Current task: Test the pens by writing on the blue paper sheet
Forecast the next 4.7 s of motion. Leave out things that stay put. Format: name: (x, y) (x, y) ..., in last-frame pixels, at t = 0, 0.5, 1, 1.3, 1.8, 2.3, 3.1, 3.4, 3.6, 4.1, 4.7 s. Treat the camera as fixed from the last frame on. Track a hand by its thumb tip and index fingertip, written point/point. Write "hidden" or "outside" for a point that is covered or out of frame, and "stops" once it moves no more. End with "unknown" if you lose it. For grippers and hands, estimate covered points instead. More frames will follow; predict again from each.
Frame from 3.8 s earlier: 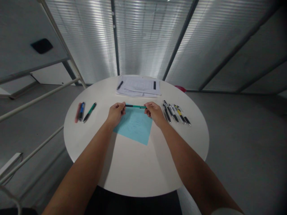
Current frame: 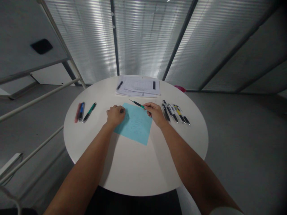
thin ink refill: (131, 100) (130, 106) (130, 105) (134, 101) (132, 104) (131, 105) (129, 108) (128, 108) (129, 108) (129, 106) (121, 101)
left hand: (124, 111)/(125, 110) (129, 106)/(130, 105) (124, 102)/(123, 103) (121, 104)/(121, 105) (121, 109)/(119, 111) (122, 109)/(120, 110) (126, 107)/(127, 105) (127, 107)/(127, 104) (130, 109)/(129, 108) (129, 107)/(127, 107) (116, 100)/(113, 101)

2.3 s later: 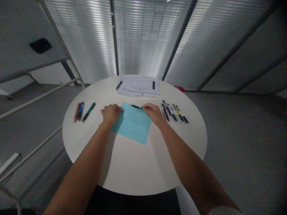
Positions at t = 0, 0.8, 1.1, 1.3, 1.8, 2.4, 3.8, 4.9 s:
green pen with black grip: (141, 108) (140, 110) (140, 110) (140, 110) (140, 109) (144, 105) (150, 105) (154, 104)
thin ink refill: (131, 105) (128, 108) (128, 108) (129, 108) (128, 106) (121, 101) (122, 103) (123, 103)
left hand: (122, 109)/(119, 110) (125, 107)/(126, 105) (126, 107)/(126, 104) (130, 109)/(129, 108) (128, 107)/(126, 107) (115, 99)/(113, 100) (117, 100)/(114, 102) (118, 100)/(116, 102)
right hand: (143, 109)/(142, 109) (142, 110)/(140, 110) (142, 111)/(140, 110) (142, 110)/(140, 110) (142, 110)/(140, 109) (146, 107)/(144, 105) (152, 100)/(153, 95) (159, 98)/(162, 92)

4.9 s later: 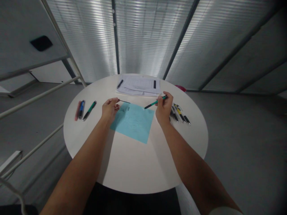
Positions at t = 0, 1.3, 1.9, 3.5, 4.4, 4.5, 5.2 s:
green pen with black grip: (155, 103) (149, 118) stops
thin ink refill: (124, 102) (134, 109) (135, 112) stops
left hand: (119, 99)/(116, 100) (132, 106)/(130, 107) (131, 112)/(130, 112) (109, 101)/(110, 99) stops
right hand: (160, 97)/(164, 91) (147, 110)/(146, 109) (146, 110)/(145, 110) (155, 106)/(153, 104) (149, 110)/(146, 109) (148, 111)/(145, 110) (147, 111)/(143, 111)

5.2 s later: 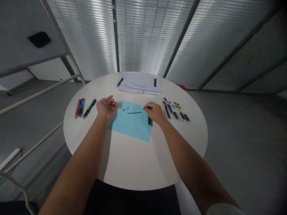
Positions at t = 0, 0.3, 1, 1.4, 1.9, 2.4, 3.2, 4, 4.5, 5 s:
green pen with black grip: (149, 116) (154, 102) (151, 101) (146, 108) (146, 106) (146, 102) (145, 105) (140, 108) stops
left hand: (109, 99)/(109, 97) (109, 99)/(110, 97) (109, 99)/(109, 97) (109, 100)/(110, 96) (110, 99)/(110, 97) (129, 109)/(130, 106) (137, 109)/(137, 110) (129, 105)/(129, 106) (130, 106)/(129, 107) (132, 106)/(131, 107)
right hand: (147, 109)/(143, 110) (153, 103)/(151, 100) (150, 104)/(146, 103) (144, 109)/(140, 107) (144, 106)/(143, 106) (141, 103)/(143, 103) (137, 106)/(138, 105) (137, 109)/(132, 104) stops

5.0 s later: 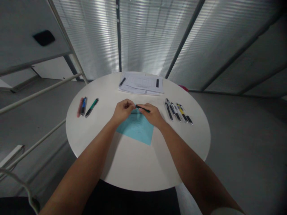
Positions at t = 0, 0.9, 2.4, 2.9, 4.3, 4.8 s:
green pen with black grip: (144, 109) (144, 106) (155, 99) (145, 110) (148, 107) (145, 107)
thin ink refill: (136, 113) (136, 113) (136, 113) (136, 113) (135, 102) (135, 102)
left hand: (135, 106)/(134, 107) (137, 104)/(136, 103) (130, 109)/(134, 105) (129, 108)/(133, 105) (123, 102)/(126, 103) (137, 105)/(138, 108)
right hand: (139, 109)/(135, 105) (142, 106)/(138, 103) (154, 100)/(155, 92) (142, 111)/(138, 107) (144, 106)/(141, 101) (141, 107)/(138, 103)

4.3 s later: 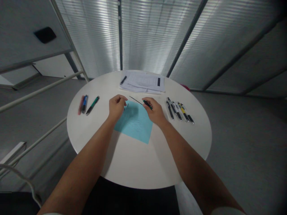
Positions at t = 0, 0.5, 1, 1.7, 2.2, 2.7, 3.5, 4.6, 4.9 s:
green pen with black grip: (149, 105) (146, 106) (146, 107) (146, 108) (147, 108) (145, 107) (156, 98) (148, 106) (148, 106)
thin ink refill: (136, 100) (136, 100) (131, 98) (129, 98) (129, 97) (132, 100) hidden hidden hidden
left hand: (123, 100)/(127, 101) (138, 104)/(139, 106) (137, 101)/(136, 104) (134, 98)/(134, 101) (135, 99)/(133, 103) (138, 102)/(137, 106) (132, 106)/(135, 105) (129, 107)/(131, 106) (128, 107)/(131, 106)
right hand: (145, 105)/(142, 100) (141, 106)/(139, 102) (141, 106)/(138, 104) (141, 107)/(138, 106) (141, 107)/(138, 106) (141, 106)/(139, 105) (155, 96)/(153, 92) (143, 105)/(142, 103) (143, 105)/(141, 103)

